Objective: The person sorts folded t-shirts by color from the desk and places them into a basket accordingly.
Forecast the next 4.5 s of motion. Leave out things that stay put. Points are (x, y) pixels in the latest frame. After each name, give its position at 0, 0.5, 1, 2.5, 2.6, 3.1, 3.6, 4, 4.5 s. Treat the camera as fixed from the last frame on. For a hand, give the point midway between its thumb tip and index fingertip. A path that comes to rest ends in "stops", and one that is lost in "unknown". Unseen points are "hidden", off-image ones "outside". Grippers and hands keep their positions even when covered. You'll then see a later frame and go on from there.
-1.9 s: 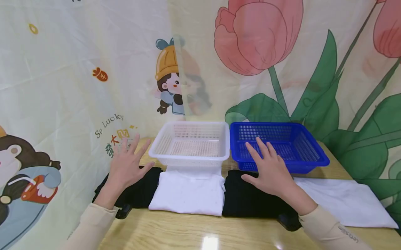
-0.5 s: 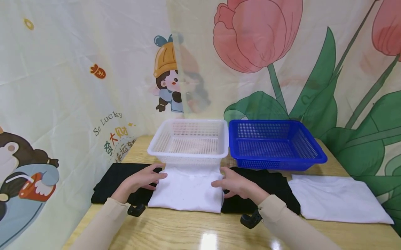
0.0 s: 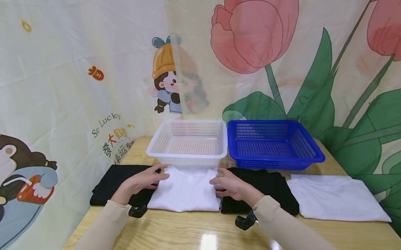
white folded t-shirt: (186, 189) (188, 190) (185, 191) (184, 190) (184, 188) (180, 172) (186, 144) (186, 134) (188, 136)
left hand: (166, 173) (165, 176) (168, 180) (166, 179) (163, 177) (155, 161) (163, 135) (165, 126) (169, 129)
right hand: (212, 177) (209, 175) (203, 179) (204, 181) (204, 180) (204, 163) (207, 135) (206, 129) (207, 133)

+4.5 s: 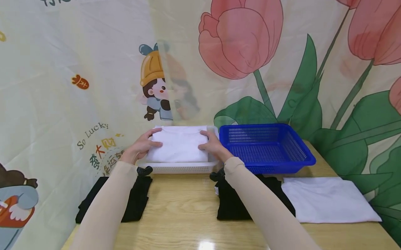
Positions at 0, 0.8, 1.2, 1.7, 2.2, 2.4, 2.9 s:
white folded t-shirt: (179, 144) (180, 147) (181, 150) stops
left hand: (159, 136) (164, 142) (165, 146) (163, 147) (174, 141) (192, 147) (231, 165)
right hand: (198, 139) (197, 143) (197, 146) (196, 143) (246, 132) (276, 138) (316, 165)

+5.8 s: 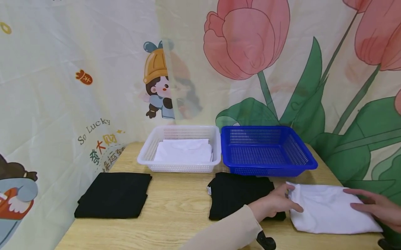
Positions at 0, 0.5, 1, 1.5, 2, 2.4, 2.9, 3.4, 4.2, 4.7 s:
white folded t-shirt: (331, 208) (331, 210) (329, 209) (323, 203) (291, 199) (255, 198) (225, 189) (201, 156) (184, 141) (181, 144)
left hand: (299, 200) (305, 205) (298, 203) (294, 195) (261, 192) (231, 187) (200, 176) (179, 148) (165, 136) (164, 139)

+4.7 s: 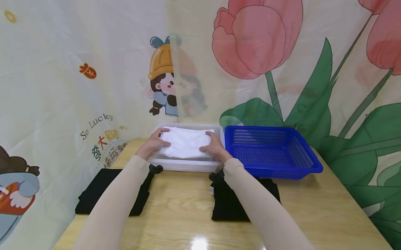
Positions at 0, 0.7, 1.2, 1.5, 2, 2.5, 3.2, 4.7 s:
left hand: (168, 137) (169, 145) (169, 141) (175, 137) (190, 151) (206, 180) (212, 187) (227, 190)
right hand: (202, 140) (201, 147) (203, 142) (222, 136) (263, 150) (277, 179) (286, 191) (264, 193)

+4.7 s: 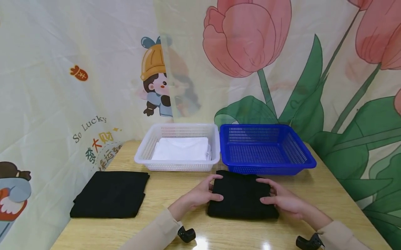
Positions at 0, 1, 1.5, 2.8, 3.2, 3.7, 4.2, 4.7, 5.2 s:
black folded t-shirt: (243, 195) (258, 194) (272, 172) (262, 142) (262, 145) (261, 148) (261, 148) (261, 150) (262, 151)
left hand: (222, 189) (235, 188) (246, 166) (242, 138) (243, 141) (243, 144) (244, 144) (244, 147) (242, 141)
right hand: (258, 190) (276, 187) (293, 163) (277, 136) (275, 141) (273, 143) (272, 144) (273, 147) (278, 143)

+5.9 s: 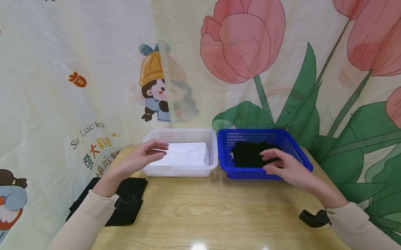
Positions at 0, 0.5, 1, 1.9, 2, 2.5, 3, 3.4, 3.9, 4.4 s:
black folded t-shirt: (112, 202) (112, 202) (112, 202) (114, 202) (118, 202) (135, 204) (143, 205) (148, 205) (166, 204) (190, 203)
left hand: (165, 151) (123, 166) (98, 181) (106, 190) (108, 190) (113, 194) (122, 197) (127, 196) (143, 196) (165, 193)
right hand: (262, 162) (228, 189) (199, 193) (180, 196) (178, 196) (171, 197) (168, 194) (167, 193) (179, 192) (204, 192)

